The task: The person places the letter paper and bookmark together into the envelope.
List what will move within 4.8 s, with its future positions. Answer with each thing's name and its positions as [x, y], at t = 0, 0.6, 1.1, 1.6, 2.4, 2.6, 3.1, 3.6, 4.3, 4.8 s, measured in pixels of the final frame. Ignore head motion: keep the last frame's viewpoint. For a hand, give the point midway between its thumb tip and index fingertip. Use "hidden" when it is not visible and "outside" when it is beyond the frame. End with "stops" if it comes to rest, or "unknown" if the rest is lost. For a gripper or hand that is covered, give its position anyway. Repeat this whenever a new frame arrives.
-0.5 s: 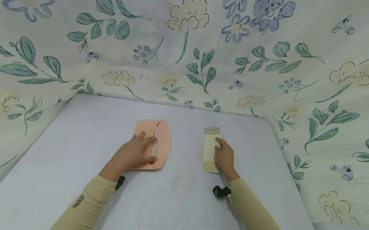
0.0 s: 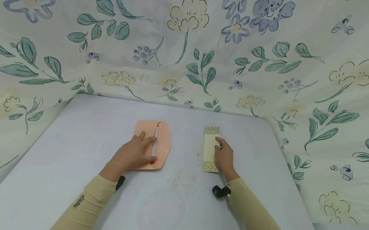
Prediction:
cream bookmark with patterned ends: [211, 149] [210, 148] [209, 148] [207, 148] [204, 147] [202, 147] [199, 147] [194, 146] [188, 145] [184, 145]
right hand: [206, 141] [206, 141] [204, 141] [202, 140] [198, 140] [197, 139] [194, 139] [190, 138] [183, 137] [179, 136]

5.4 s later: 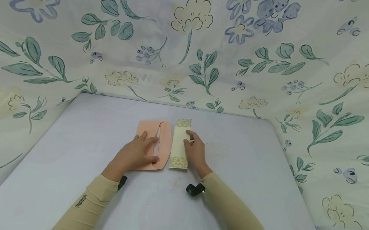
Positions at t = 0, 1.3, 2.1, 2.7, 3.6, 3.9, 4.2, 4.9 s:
cream bookmark with patterned ends: [181, 143] [171, 144] [165, 145] [165, 144] [161, 145] [160, 145] stops
right hand: [176, 134] [167, 136] [161, 136] [162, 140] [156, 141] [154, 142] [156, 140] [154, 139]

